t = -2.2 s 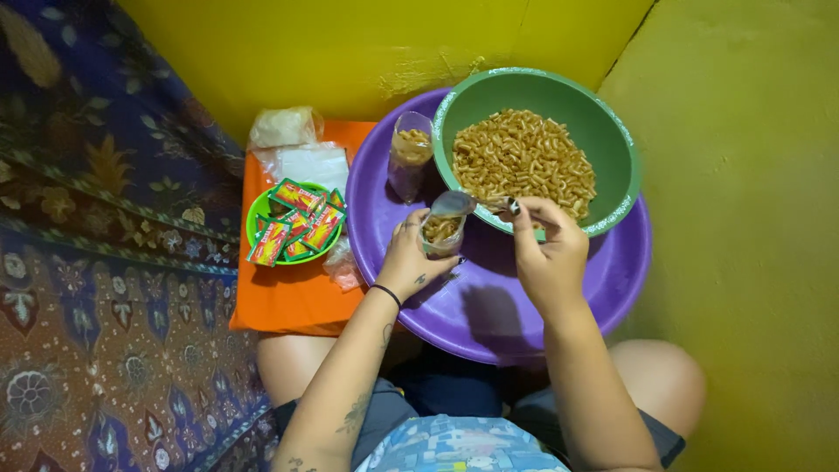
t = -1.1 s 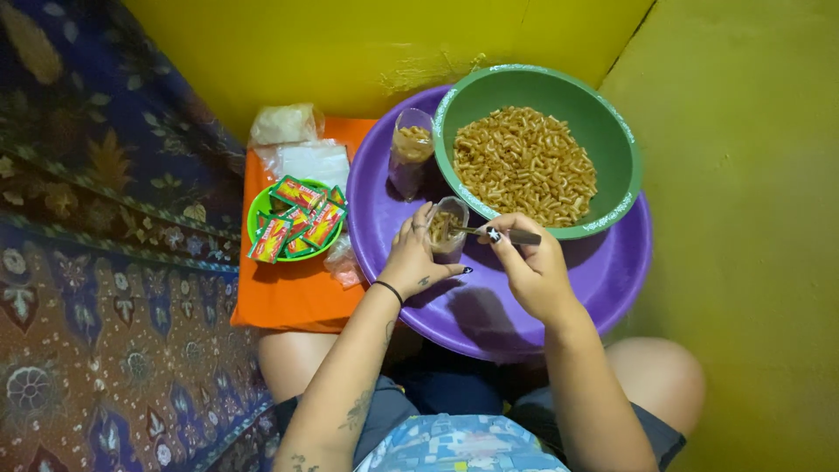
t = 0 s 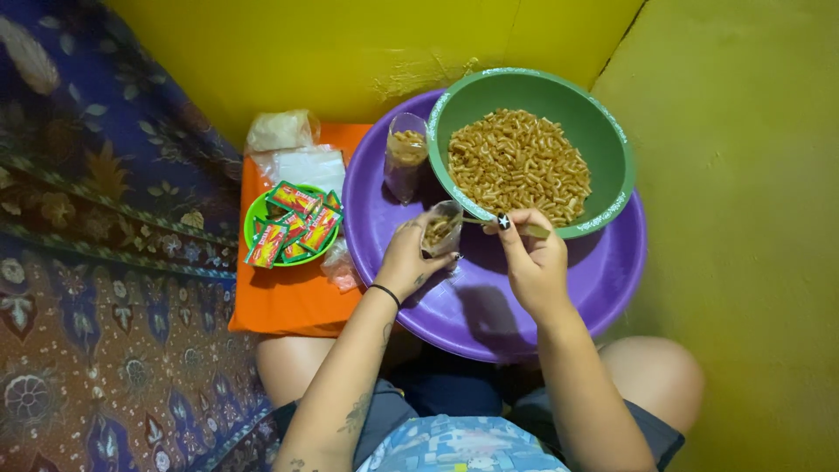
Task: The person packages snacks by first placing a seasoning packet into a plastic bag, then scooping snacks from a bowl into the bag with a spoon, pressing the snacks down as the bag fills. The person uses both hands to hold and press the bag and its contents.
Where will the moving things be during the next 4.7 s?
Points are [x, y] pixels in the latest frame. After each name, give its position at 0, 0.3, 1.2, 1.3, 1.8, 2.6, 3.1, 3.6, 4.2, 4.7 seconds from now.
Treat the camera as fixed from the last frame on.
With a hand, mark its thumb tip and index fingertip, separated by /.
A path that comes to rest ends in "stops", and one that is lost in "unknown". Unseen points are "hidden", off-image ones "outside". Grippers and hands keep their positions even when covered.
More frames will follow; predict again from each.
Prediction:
metal spoon: [482, 222] [496, 209] [482, 225] [485, 224] [560, 191] [535, 202] [527, 192] [477, 226] [476, 228] [472, 233]
right hand: [501, 220]/[496, 224] [528, 213]/[522, 219] [496, 229]/[495, 232] [500, 229]/[499, 235] [593, 189]/[581, 184] [564, 188]/[553, 192] [565, 179]/[553, 180] [489, 231]/[488, 234] [491, 235]/[485, 236] [484, 240]/[479, 242]

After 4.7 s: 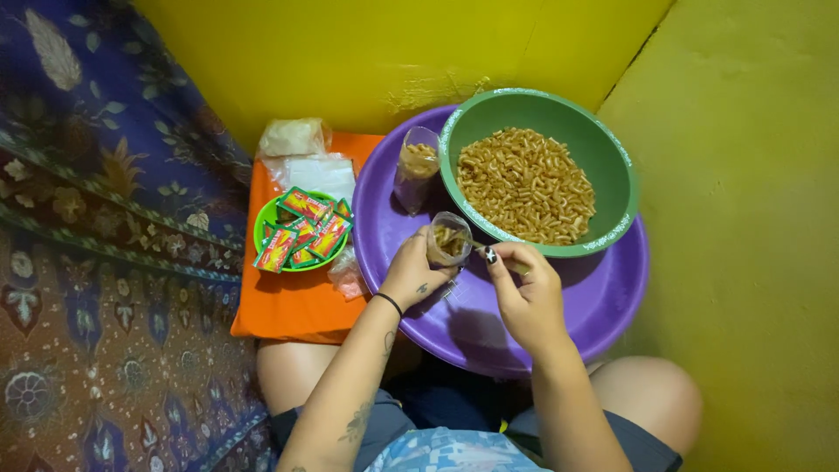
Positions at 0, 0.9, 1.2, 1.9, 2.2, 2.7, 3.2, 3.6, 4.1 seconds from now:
metal spoon: [481, 248] [480, 238] [552, 187] [534, 190] [522, 194] [536, 203] [515, 207] [495, 222] [484, 242]
left hand: [459, 271]/[440, 236] [457, 262]/[437, 230] [457, 270]/[433, 226] [463, 273]/[425, 223] [462, 274]/[427, 222] [460, 277]/[427, 225] [460, 276]/[426, 225] [458, 269]/[433, 230] [455, 275]/[436, 231]
right hand: [493, 255]/[487, 257] [487, 243]/[484, 244] [576, 196]/[572, 193] [555, 184]/[548, 185] [545, 185]/[537, 187] [566, 192]/[555, 193] [549, 192]/[543, 189] [523, 228]/[512, 226] [501, 248]/[498, 250]

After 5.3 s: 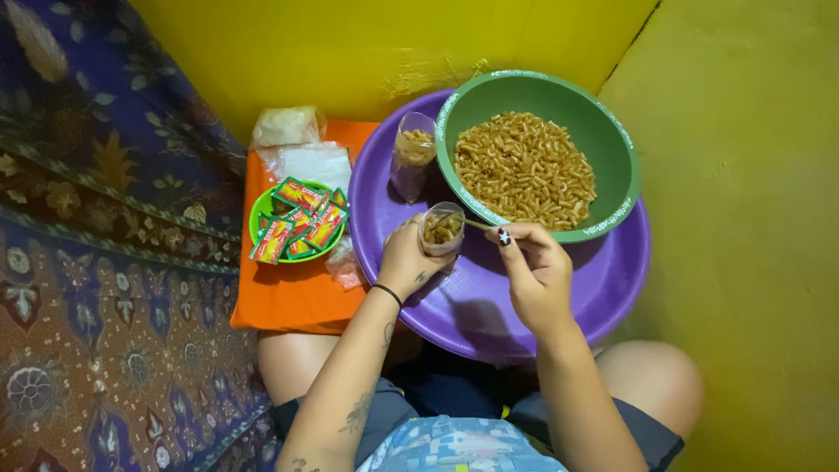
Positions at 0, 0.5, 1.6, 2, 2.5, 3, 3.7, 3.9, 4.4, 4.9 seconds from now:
metal spoon: [484, 227] [497, 220] [543, 201] [548, 195] [505, 207] [484, 231] [557, 213] [546, 219] [551, 227] [551, 227]
left hand: [461, 256]/[438, 221] [456, 258]/[437, 222] [461, 258]/[433, 220] [457, 259]/[433, 219] [459, 257]/[434, 218] [460, 258]/[436, 214] [463, 266]/[434, 218] [465, 263]/[436, 215] [430, 211]/[425, 206] [416, 204]/[421, 195]
right hand: [502, 235]/[496, 237] [519, 228]/[516, 228] [568, 194]/[565, 192] [590, 187]/[584, 187] [538, 203]/[532, 199] [503, 240]/[493, 237] [562, 224]/[562, 218] [556, 224]/[557, 220] [475, 233]/[487, 217] [482, 218]/[477, 200]

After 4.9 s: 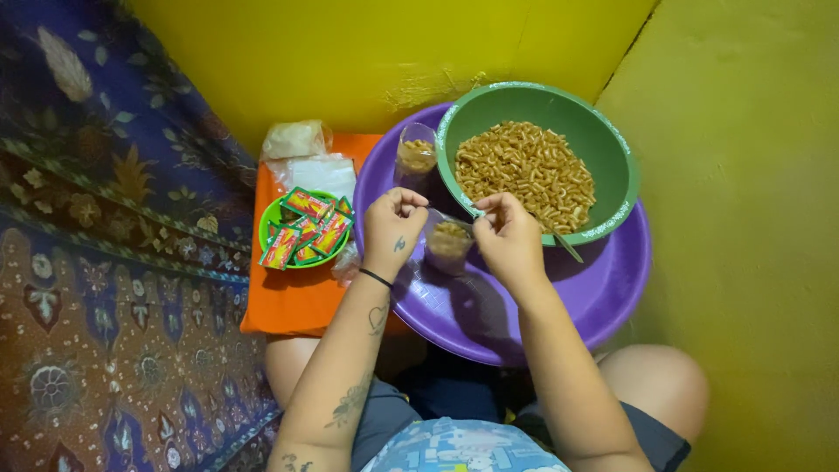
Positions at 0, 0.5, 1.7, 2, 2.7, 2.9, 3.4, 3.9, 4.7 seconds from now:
left hand: [419, 212]/[424, 204] [425, 222]/[430, 215] [456, 247]/[447, 245] [456, 253]/[418, 202] [434, 272]/[425, 225] [437, 267]/[430, 229] [444, 265]/[428, 225] [445, 262]/[426, 229] [457, 264]/[425, 230]
right hand: [484, 225]/[479, 208] [470, 211]/[468, 204] [487, 231]/[488, 225] [470, 268]/[474, 241] [440, 269]/[446, 221] [439, 272]/[441, 230] [447, 273]/[445, 238] [427, 263]/[435, 231] [430, 268]/[446, 223]

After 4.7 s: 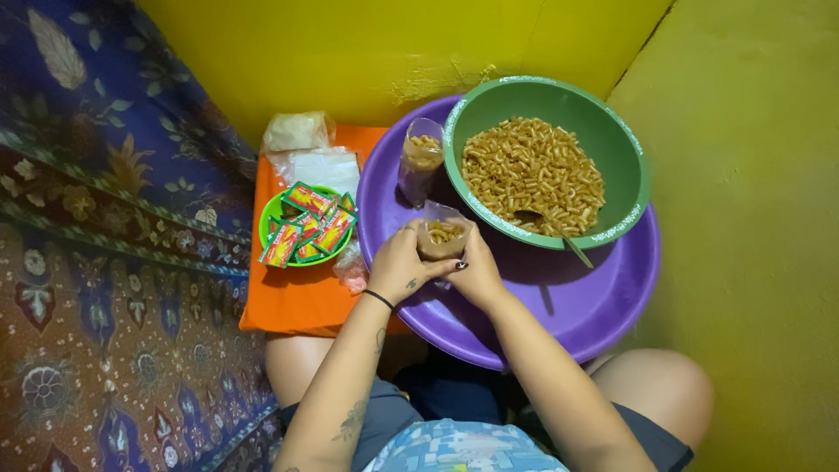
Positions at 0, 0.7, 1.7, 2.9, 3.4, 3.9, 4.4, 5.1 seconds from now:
metal spoon: [558, 232] [558, 232] [558, 232] [582, 212] [547, 200] [504, 199] [479, 225] [538, 193]
right hand: [432, 267]/[450, 221] [440, 267]/[441, 222] [584, 261]/[598, 242] [611, 207]/[609, 204] [589, 191]/[588, 190] [534, 196]/[531, 192] [491, 240]/[489, 236] [573, 206]/[569, 208]

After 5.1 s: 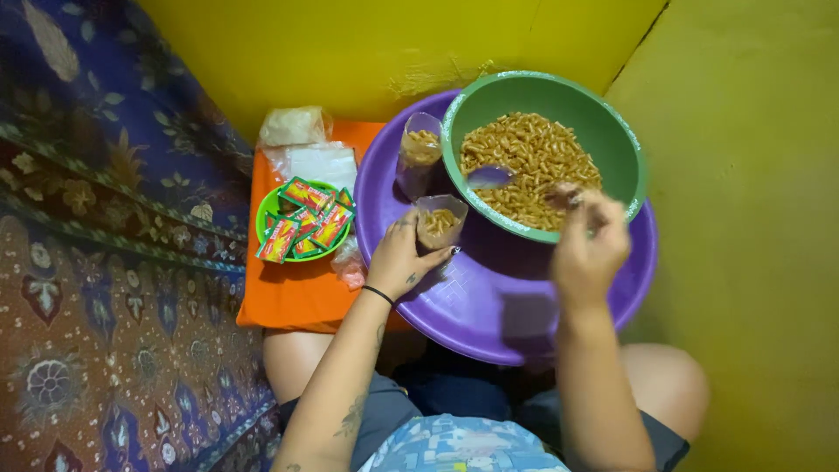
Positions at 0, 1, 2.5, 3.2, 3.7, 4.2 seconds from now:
metal spoon: [537, 186] [564, 190] [479, 216] [538, 189] [543, 187] [513, 181]
right hand: [573, 199]/[569, 201] [599, 181]/[592, 183] [494, 218]/[488, 224] [567, 184]/[555, 183] [586, 180]/[576, 179] [556, 186]/[542, 180]

